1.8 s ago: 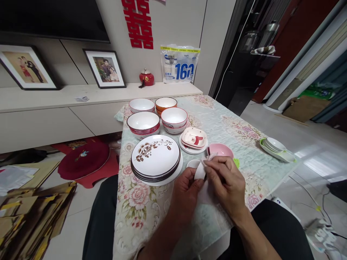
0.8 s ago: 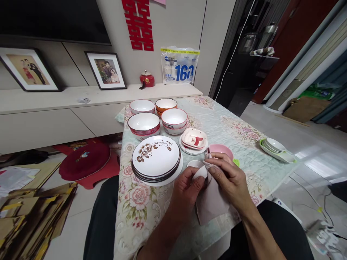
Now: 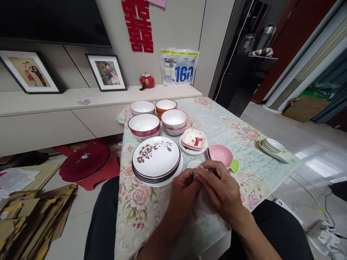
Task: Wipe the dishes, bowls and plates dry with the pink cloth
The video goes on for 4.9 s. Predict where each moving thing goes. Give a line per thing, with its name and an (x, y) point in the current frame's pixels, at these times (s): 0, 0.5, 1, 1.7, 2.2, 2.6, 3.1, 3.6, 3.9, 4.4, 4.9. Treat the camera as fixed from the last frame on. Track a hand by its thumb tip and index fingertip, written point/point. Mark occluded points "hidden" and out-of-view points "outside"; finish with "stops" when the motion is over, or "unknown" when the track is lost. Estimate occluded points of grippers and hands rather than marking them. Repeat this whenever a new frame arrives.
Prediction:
small white dish: (197, 176) (206, 171) (203, 174) (204, 173) (203, 172) (198, 172) (205, 173) (203, 175) (208, 173) (207, 173) (203, 175)
pink cloth: (204, 202) (212, 195) (209, 197) (209, 194) (210, 196) (207, 197) (211, 196) (209, 197) (213, 193) (211, 192) (209, 197)
left hand: (207, 177)/(205, 179) (205, 176)/(208, 173) (204, 177)/(206, 174) (207, 179)/(210, 174) (206, 178)/(208, 175) (203, 175)/(205, 174) (207, 179)/(212, 180) (207, 180)/(210, 182) (207, 179)/(211, 177) (205, 178)/(209, 178) (207, 179)/(207, 180)
right hand: (205, 174)/(194, 168) (212, 162)/(208, 155) (211, 168)/(205, 164) (213, 164)/(207, 160) (213, 164)/(207, 159) (207, 169)/(202, 168) (213, 164)/(209, 163) (211, 168)/(205, 165) (215, 161)/(211, 161) (215, 161)/(210, 160) (213, 167)/(205, 164)

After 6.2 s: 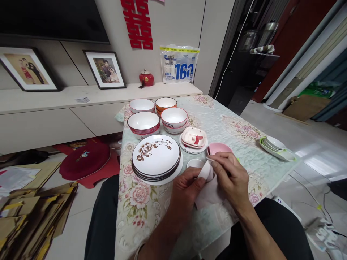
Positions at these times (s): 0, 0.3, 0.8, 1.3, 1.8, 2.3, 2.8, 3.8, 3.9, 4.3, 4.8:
small white dish: (205, 172) (204, 168) (198, 174) (195, 162) (197, 165) (206, 177) (206, 167) (203, 169) (203, 169) (197, 166) (202, 176)
pink cloth: (209, 194) (209, 189) (204, 197) (205, 192) (207, 193) (213, 190) (218, 190) (217, 193) (218, 194) (209, 198) (213, 194)
left hand: (207, 178)/(209, 175) (206, 176)/(206, 170) (207, 177)/(202, 177) (199, 172)/(194, 169) (201, 172)/(197, 168) (212, 184)/(209, 186) (208, 177)/(204, 174) (202, 173)/(201, 169) (202, 171)/(200, 165) (197, 166)/(199, 159) (200, 170)/(206, 163)
right hand: (213, 163)/(207, 158) (214, 160)/(208, 155) (207, 172)/(197, 165) (208, 165)/(204, 162) (212, 163)/(208, 161) (214, 167)/(207, 164) (219, 159)/(211, 157) (215, 164)/(210, 160) (214, 167)/(211, 162) (206, 178)/(196, 171) (211, 173)/(204, 163)

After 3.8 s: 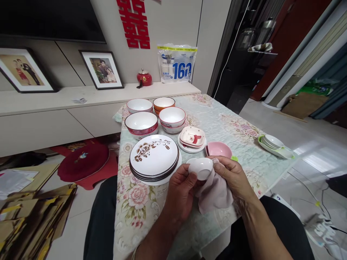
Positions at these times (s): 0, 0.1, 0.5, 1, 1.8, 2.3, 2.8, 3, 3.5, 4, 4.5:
small white dish: (201, 168) (201, 168) (195, 166) (199, 175) (202, 177) (203, 179) (202, 182) (202, 181) (197, 176) (196, 173) (192, 172)
pink cloth: (215, 193) (216, 193) (207, 198) (210, 194) (213, 199) (215, 202) (215, 201) (216, 201) (212, 200) (208, 197) (203, 192)
left hand: (200, 173)/(199, 169) (199, 171)/(198, 164) (194, 166)/(197, 159) (198, 170)/(204, 163) (209, 183)/(201, 159) (203, 174)/(208, 164) (204, 174)/(208, 184) (205, 176)/(210, 167) (199, 174)/(204, 172) (194, 174)/(197, 171) (190, 172)/(192, 171)
right hand: (212, 164)/(208, 160) (212, 166)/(209, 161) (204, 177)/(193, 171) (209, 172)/(201, 163) (204, 176)/(202, 175) (210, 167)/(205, 167) (209, 170)/(199, 165) (210, 168)/(202, 165) (209, 170)/(201, 164) (207, 168)/(200, 163) (202, 166)/(196, 167)

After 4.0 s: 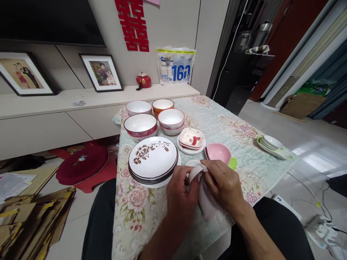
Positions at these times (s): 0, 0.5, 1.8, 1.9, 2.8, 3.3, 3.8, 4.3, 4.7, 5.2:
small white dish: (195, 175) (192, 174) (194, 176) (192, 175) (192, 175) (189, 174) (192, 174) (200, 175) (204, 177) (205, 178)
pink cloth: (208, 199) (203, 193) (204, 195) (202, 193) (203, 197) (200, 197) (211, 197) (215, 203) (215, 206) (218, 207)
left hand: (194, 176)/(197, 173) (189, 173)/(192, 172) (190, 174)/(193, 172) (188, 172)/(190, 171) (189, 173)/(191, 171) (187, 172)/(190, 171) (196, 175)/(191, 161) (210, 188)/(201, 160) (216, 195)/(205, 161) (217, 192)/(206, 164)
right hand: (206, 169)/(199, 164) (201, 167)/(195, 168) (204, 169)/(197, 164) (202, 168)/(196, 169) (201, 170)/(195, 169) (199, 169)/(194, 170) (211, 163)/(206, 152) (208, 168)/(208, 162) (205, 169)/(204, 167) (209, 173)/(206, 173)

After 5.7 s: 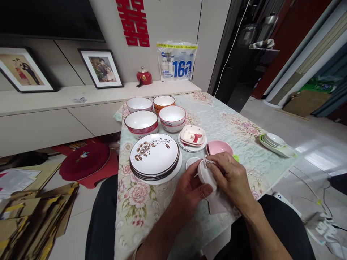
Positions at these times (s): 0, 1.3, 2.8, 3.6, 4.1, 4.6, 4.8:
small white dish: (205, 176) (207, 171) (200, 167) (201, 174) (207, 171) (199, 174) (206, 172)
left hand: (215, 188)/(209, 160) (209, 177)/(204, 177) (205, 174)/(198, 175) (206, 178)/(206, 179) (206, 175)/(206, 174) (204, 177)/(204, 177) (207, 178)/(205, 178)
right hand: (211, 163)/(206, 160) (218, 167)/(215, 164) (212, 158)/(210, 155) (207, 168)/(200, 165) (217, 160)/(212, 160) (205, 170)/(197, 166) (215, 160)/(209, 158)

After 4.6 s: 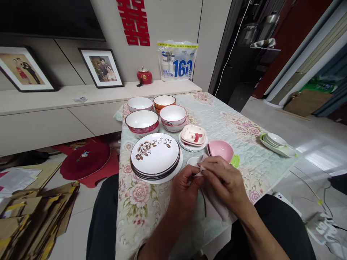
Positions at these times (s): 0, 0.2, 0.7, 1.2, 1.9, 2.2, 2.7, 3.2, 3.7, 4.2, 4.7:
small white dish: (200, 173) (207, 172) (199, 168) (197, 164) (197, 159) (197, 160) (214, 166) (278, 137) stops
pink cloth: (214, 202) (216, 196) (210, 200) (210, 202) (211, 204) (210, 202) (220, 198) stops
left hand: (205, 176)/(205, 176) (208, 178)/(205, 177) (204, 174)/(199, 175) (201, 171)/(195, 171) (192, 167)/(187, 164) (192, 167)/(188, 162) (203, 171)/(200, 165) (214, 177)/(211, 174) (219, 186)/(218, 187) (226, 201)/(226, 203) (225, 211)/(226, 211)
right hand: (206, 170)/(198, 166) (216, 160)/(209, 158) (208, 168)/(200, 157) (206, 168)/(202, 168) (198, 174)/(196, 174) (199, 177)/(193, 178) (220, 166)/(215, 168) (279, 141)/(273, 145) (281, 141)/(277, 144) (264, 140)/(258, 138) (206, 163)/(200, 164)

